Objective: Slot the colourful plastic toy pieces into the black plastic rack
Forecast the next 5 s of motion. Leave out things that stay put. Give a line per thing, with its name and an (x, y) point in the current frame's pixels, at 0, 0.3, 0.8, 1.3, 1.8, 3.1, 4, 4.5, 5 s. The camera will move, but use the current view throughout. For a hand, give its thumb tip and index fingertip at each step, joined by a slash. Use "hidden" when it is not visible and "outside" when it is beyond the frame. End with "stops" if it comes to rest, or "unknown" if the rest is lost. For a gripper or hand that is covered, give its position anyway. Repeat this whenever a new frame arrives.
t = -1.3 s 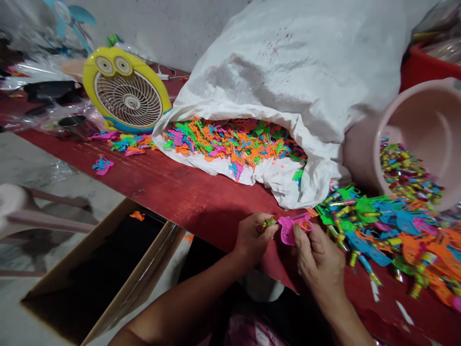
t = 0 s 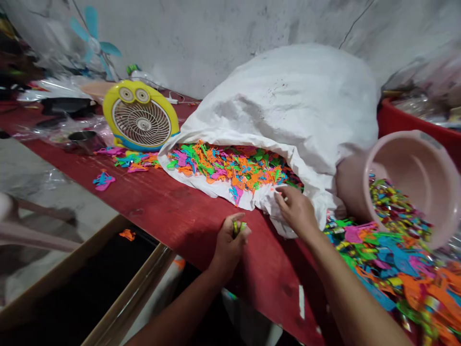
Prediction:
orange and green toy gun: hidden (253, 181) (259, 222) (274, 251) (288, 252) (290, 253) (298, 260) (291, 256) (362, 231)
small shiny foil-wrapped tubes: (238, 227) (240, 225) (244, 232) (258, 244) (260, 240) (265, 250) (274, 258) (274, 257) (255, 240)
left hand: (250, 228)/(246, 218) (249, 228)/(248, 217) (254, 226)/(257, 237) (268, 248)/(265, 254) (274, 245)/(275, 250) (275, 256)/(279, 252) (281, 262)/(284, 266) (282, 263)/(286, 267) (260, 236)/(261, 226)
right hand: (279, 193)/(277, 191) (252, 180)/(255, 181) (269, 226)/(261, 215) (307, 260)/(295, 235) (295, 263)/(289, 260) (295, 263)/(301, 279) (299, 266)/(297, 272) (299, 262)/(292, 262) (390, 227)/(395, 218)

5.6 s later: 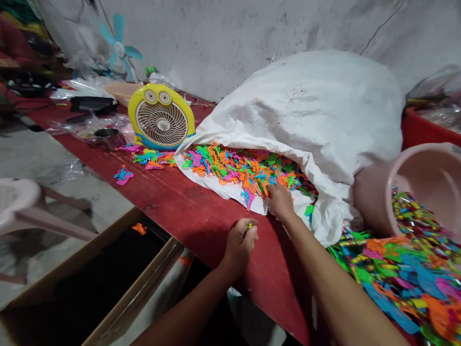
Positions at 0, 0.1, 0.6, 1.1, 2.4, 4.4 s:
orange and green toy gun: (266, 188) (269, 190) (273, 233) (310, 256) (319, 252) hidden
small shiny foil-wrapped tubes: (249, 226) (250, 226) (258, 237) (274, 247) (282, 256) hidden
left hand: (255, 226)/(258, 224) (255, 226)/(258, 224) (269, 238)/(268, 246) (286, 251)/(289, 245) (290, 264)/(290, 260) (201, 256)/(205, 247)
right hand: (268, 191)/(267, 190) (269, 195)/(269, 191) (278, 244)/(282, 221) (305, 263)/(302, 261) (308, 254)/(309, 252) unknown

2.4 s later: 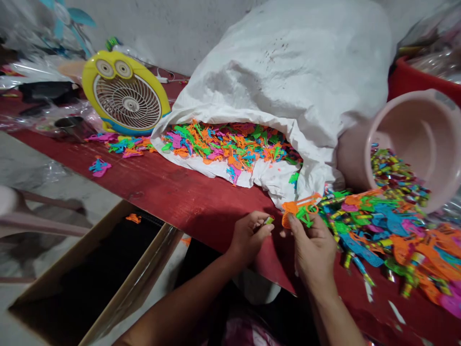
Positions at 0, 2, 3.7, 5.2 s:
black plastic rack: hidden (114, 230) (151, 206) (232, 211)
left hand: (274, 228)/(274, 224) (188, 232)/(193, 224) (134, 229)/(132, 230) (205, 237)/(206, 210)

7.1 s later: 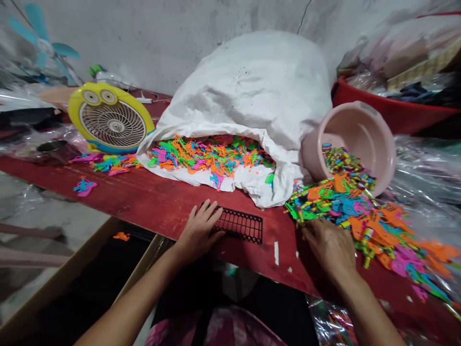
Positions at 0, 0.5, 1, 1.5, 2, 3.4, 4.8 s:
black plastic rack: (234, 223) (233, 223) (229, 220) (230, 221) (233, 220) (238, 222) (226, 247)
green toy gun with blue trigger: (297, 212) (289, 223) (269, 224) (175, 195) (193, 205) (201, 203) (206, 204)
left hand: (221, 230)/(222, 211) (222, 229)/(220, 209) (225, 227)/(225, 218) (184, 209)/(185, 213) (198, 217)/(197, 218) (206, 208)/(208, 204) (208, 211)/(210, 209)
right hand: (306, 228)/(308, 232) (299, 233)/(295, 238) (273, 247)/(272, 240) (218, 212)/(212, 207) (220, 217)/(212, 214) (303, 219)/(298, 216) (269, 217)/(269, 216)

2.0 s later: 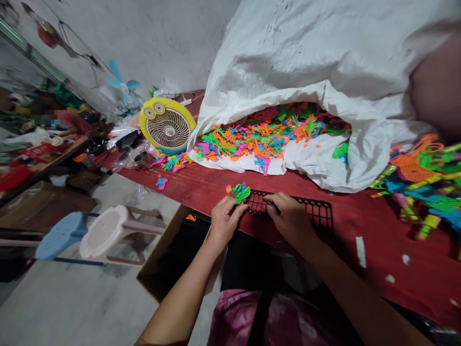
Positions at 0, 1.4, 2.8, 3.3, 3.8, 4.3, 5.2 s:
black plastic rack: (288, 209) (295, 212) (284, 239) (282, 240) (283, 238) (283, 247) (283, 247)
green toy gun with blue trigger: (240, 193) (247, 190) (253, 191) stops
blue toy gun with green trigger: hidden hidden (341, 190) (287, 188) (284, 181) (300, 177) (281, 201)
left hand: (246, 205)/(247, 206) (254, 196)/(256, 191) (257, 198)/(259, 196) (257, 199)/(260, 196) (258, 201)/(257, 196) (245, 217)/(246, 210) (278, 224)/(281, 224)
right hand: (271, 204)/(262, 202) (421, 208)/(407, 203) (345, 205)/(346, 204) (287, 199)/(287, 196) (284, 193)/(293, 196) (296, 190)/(294, 189) (301, 179)/(298, 172)

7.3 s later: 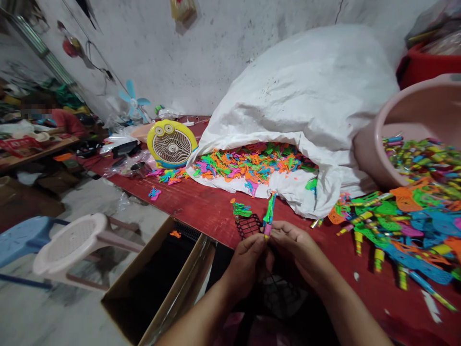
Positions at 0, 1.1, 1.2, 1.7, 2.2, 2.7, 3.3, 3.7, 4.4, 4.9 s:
blue toy gun with green trigger: (269, 213) (272, 214) (272, 214) (271, 214) (271, 214) (275, 215) (269, 215) (268, 217) (267, 221) (264, 225)
left hand: (264, 236)/(272, 256) (265, 236)/(274, 249) (265, 236)/(274, 248) (261, 234)/(275, 242) (261, 233)/(273, 243) (264, 236)/(272, 244) (265, 236)/(262, 230) (266, 237)/(264, 234) (261, 232)/(262, 233) (257, 227)/(253, 220)
right hand: (273, 232)/(264, 228) (273, 225)/(270, 223) (273, 226)/(270, 223) (273, 225)/(268, 221) (274, 225)/(268, 221) (275, 224)/(272, 218) (263, 229)/(259, 229) (265, 229)/(260, 229) (266, 231)/(264, 235) (269, 237)/(266, 241)

